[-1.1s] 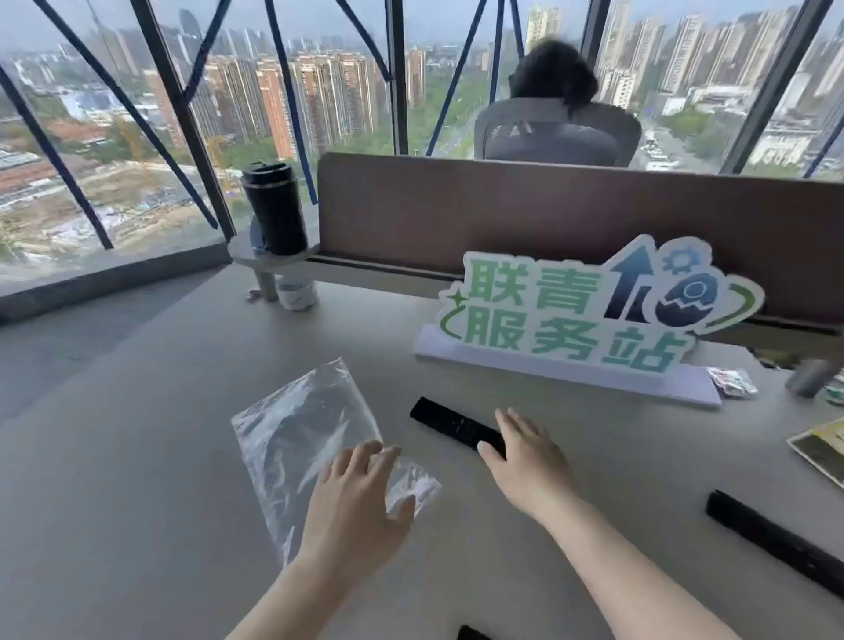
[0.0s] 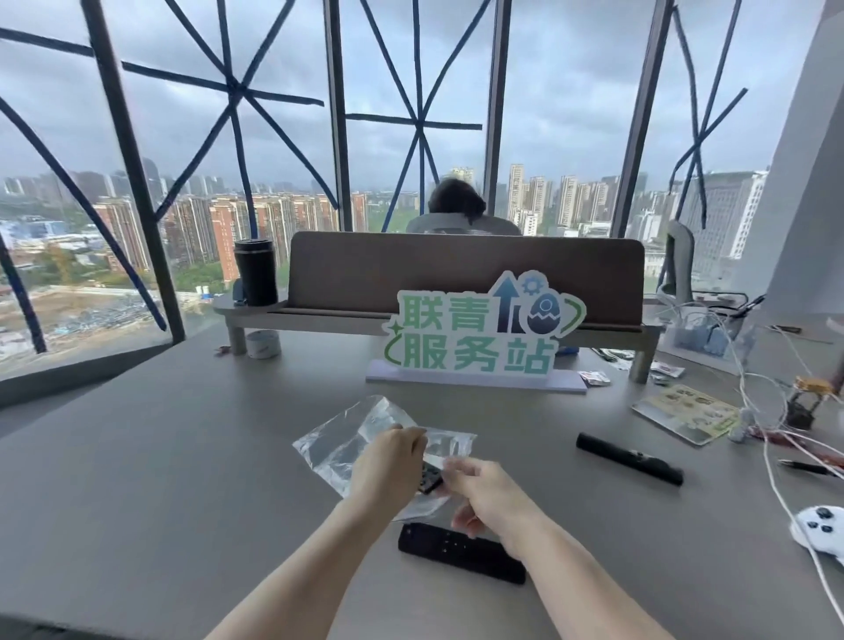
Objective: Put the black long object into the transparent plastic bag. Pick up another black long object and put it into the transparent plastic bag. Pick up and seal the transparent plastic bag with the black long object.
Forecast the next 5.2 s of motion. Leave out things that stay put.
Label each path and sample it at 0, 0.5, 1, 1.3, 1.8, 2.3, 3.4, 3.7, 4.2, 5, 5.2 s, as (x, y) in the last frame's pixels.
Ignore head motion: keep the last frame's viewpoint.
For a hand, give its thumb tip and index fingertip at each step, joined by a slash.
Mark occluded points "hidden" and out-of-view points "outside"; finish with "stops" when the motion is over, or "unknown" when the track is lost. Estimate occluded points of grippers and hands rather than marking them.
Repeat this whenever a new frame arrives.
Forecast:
transparent plastic zip bag: (376, 453) (374, 464) (422, 463) (418, 469) (413, 473) (415, 475) (435, 463) (463, 398) (506, 465) (534, 454) (527, 455)
slim black remote control: (425, 475) (389, 469) (409, 471) hidden hidden hidden hidden (424, 448) (445, 519) (457, 509) (452, 514)
black remote control with white markings: (462, 552) (463, 554) (509, 494) (439, 500) (423, 486) (434, 494) (429, 477) (447, 440) (470, 503) (488, 499) (485, 503)
long black remote control: (629, 458) (629, 458) (629, 458) (629, 458) (629, 458) (602, 502) (452, 473) (484, 458) (521, 534) (539, 547) (534, 548)
left hand: (418, 433)/(423, 439) (411, 443)/(411, 444) (489, 424)/(481, 445) (467, 420)/(460, 443) (459, 451)/(443, 475) (464, 453)/(459, 478) (381, 466)/(402, 448) (403, 320)/(403, 316) (420, 364)/(426, 364) (490, 337)/(490, 335) (491, 333)/(492, 332)
right hand: (443, 469)/(435, 470) (480, 559)/(500, 553) (528, 495)/(537, 514) (562, 490)/(546, 489) (645, 455)/(659, 453) (606, 490)/(616, 515) (524, 436)/(502, 429) (547, 323)/(531, 313) (580, 341)/(596, 366) (497, 327)/(504, 340) (496, 328)/(507, 343)

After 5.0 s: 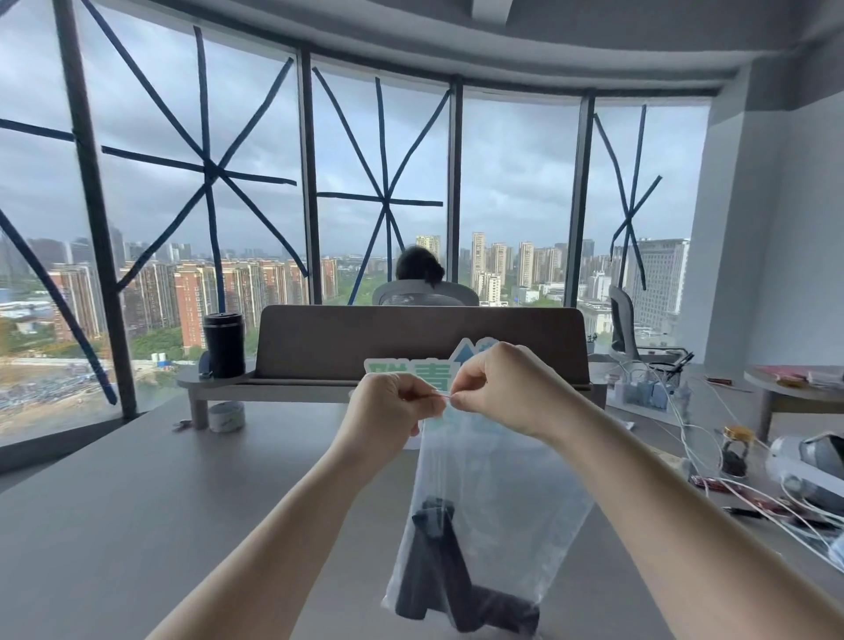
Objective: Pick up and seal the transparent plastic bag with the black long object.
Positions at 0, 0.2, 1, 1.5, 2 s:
transparent plastic zip bag: (485, 515) (479, 516) (419, 483) (378, 491) (289, 409)
slim black remote control: (415, 574) (411, 579) (351, 549) (308, 557) (256, 448)
black remote control with white markings: (448, 565) (445, 569) (380, 538) (337, 549) (270, 441)
long black remote control: (494, 608) (490, 610) (425, 577) (395, 605) (310, 461)
left hand: (442, 406)/(442, 405) (443, 403)/(443, 402) (354, 381)/(359, 384) (303, 372)/(305, 379) (224, 358)/(227, 354)
right hand: (447, 398)/(454, 409) (446, 398)/(456, 411) (487, 404)/(498, 420) (460, 387)/(481, 405) (338, 340)/(337, 354)

